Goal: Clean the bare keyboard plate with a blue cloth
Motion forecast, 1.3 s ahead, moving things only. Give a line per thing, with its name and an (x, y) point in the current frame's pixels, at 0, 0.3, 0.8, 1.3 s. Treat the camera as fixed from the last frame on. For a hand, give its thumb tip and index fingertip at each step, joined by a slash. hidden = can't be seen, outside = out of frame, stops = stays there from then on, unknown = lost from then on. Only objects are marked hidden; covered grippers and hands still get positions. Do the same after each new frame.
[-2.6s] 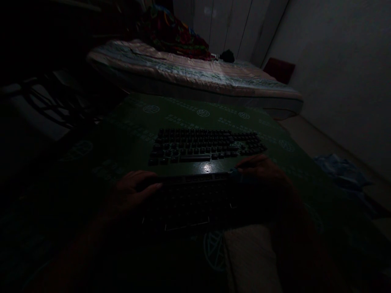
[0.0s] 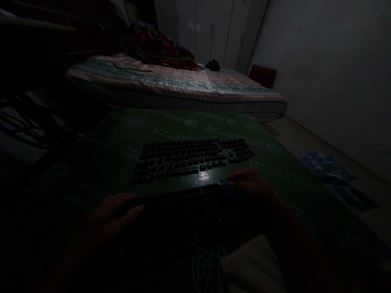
small blue cloth: (224, 186) (226, 186) (233, 183) (231, 183)
right hand: (229, 184)/(226, 184) (231, 184)/(228, 183) (235, 180)/(232, 180) (237, 181)/(233, 180)

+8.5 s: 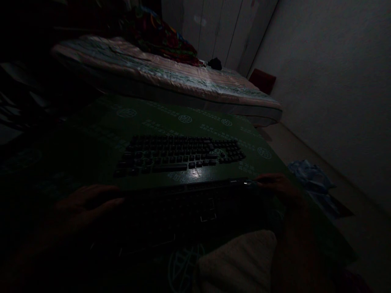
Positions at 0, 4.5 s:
small blue cloth: (254, 185) (243, 187)
right hand: (256, 184)/(253, 182) (249, 194)/(244, 189)

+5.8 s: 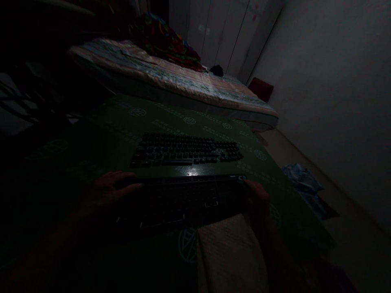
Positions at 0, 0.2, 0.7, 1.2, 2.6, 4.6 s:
small blue cloth: (242, 181) (236, 179) (238, 181) (237, 184) (236, 185) (240, 190)

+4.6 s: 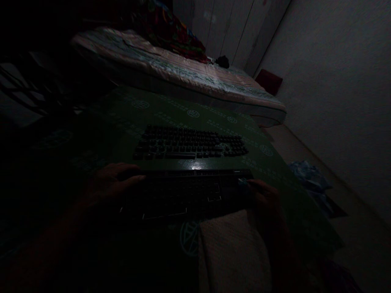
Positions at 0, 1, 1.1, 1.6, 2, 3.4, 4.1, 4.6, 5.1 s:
left hand: (142, 176)/(138, 171) (138, 175)/(134, 169) (137, 177)/(134, 170) (216, 219)/(221, 211) (239, 184)/(241, 185) (221, 207)/(224, 207) stops

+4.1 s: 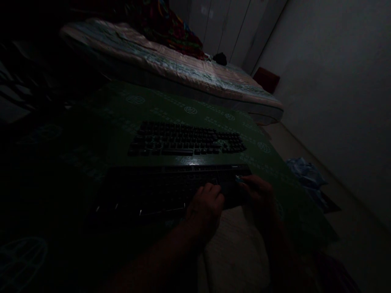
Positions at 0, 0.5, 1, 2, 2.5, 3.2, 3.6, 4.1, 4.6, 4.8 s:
small blue cloth: (239, 180) (241, 182) (240, 179) (241, 180) (246, 179) (248, 179) (250, 178) stops
right hand: (240, 185)/(239, 182) (242, 186)/(240, 183) (242, 186)/(241, 183) (242, 186)/(240, 182) (247, 184)/(245, 181) (248, 184)/(246, 180) (249, 182)/(248, 179) stops

